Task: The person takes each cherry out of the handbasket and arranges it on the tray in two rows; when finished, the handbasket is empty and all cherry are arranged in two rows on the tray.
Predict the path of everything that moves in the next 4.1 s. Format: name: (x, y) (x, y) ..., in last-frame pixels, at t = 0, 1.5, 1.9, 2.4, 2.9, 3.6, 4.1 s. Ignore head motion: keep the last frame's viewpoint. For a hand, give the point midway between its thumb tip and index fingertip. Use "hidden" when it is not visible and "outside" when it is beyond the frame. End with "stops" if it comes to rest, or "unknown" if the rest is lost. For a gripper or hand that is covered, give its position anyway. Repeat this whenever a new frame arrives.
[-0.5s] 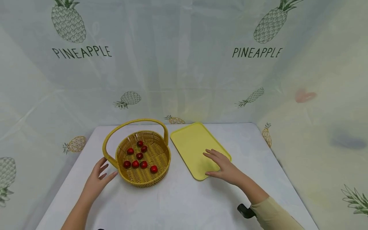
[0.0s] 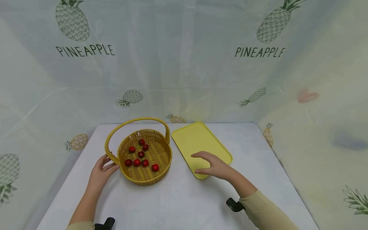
left hand: (112, 159) (119, 163) stops
right hand: (194, 166) (155, 163) (154, 166) (154, 168) (154, 171) (154, 172) (154, 167)

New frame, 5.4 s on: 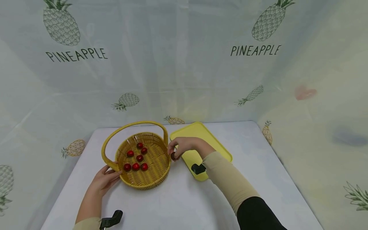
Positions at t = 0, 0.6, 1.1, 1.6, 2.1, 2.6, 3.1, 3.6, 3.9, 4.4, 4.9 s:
red cherry: (174, 156) (180, 150) (180, 145) (179, 140) stops
right hand: (172, 158) (179, 153) (181, 147) (179, 142) (177, 141) (177, 140) (177, 140) (176, 141) (175, 141) (174, 141) (177, 140)

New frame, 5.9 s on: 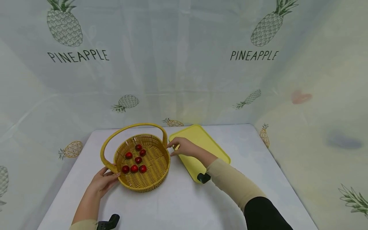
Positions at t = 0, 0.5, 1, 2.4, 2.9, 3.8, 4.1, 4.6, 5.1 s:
red cherry: (143, 169) (143, 169) (143, 169) (143, 169) (143, 169) (152, 166) (156, 163) (164, 157) (173, 152)
right hand: (168, 153) (154, 162) (145, 167) (140, 175) (141, 174) (151, 171) (155, 169) (164, 162) (170, 157)

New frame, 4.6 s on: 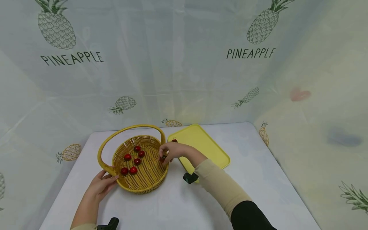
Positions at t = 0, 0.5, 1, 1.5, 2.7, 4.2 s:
red cherry: (163, 158) (171, 152) (176, 150) (181, 145) (182, 138) (182, 138)
right hand: (163, 163) (169, 158) (175, 155) (181, 149) (182, 140) (181, 140)

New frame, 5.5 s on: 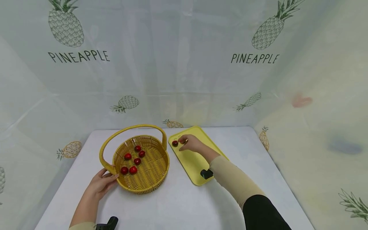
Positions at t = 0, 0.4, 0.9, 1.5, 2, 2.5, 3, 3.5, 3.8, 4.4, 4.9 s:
red cherry: (133, 170) (133, 170) (133, 170) (133, 170) (133, 170) (133, 170) (133, 170) (133, 171) (134, 171) (141, 169) (148, 167)
right hand: (179, 147) (171, 153) (159, 161) (143, 169) (136, 171) (133, 171) (131, 175) (131, 178) (132, 177) (138, 175) (146, 173)

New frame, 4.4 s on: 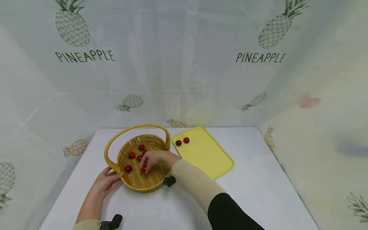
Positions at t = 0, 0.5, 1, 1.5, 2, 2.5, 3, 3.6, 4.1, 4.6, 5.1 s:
red cherry: (144, 168) (152, 166) (159, 163) (169, 160) (179, 155) (185, 149) (190, 142) (193, 134) stops
right hand: (142, 174) (149, 172) (157, 169) (168, 165) (179, 159) (185, 149) (189, 142) (192, 137) stops

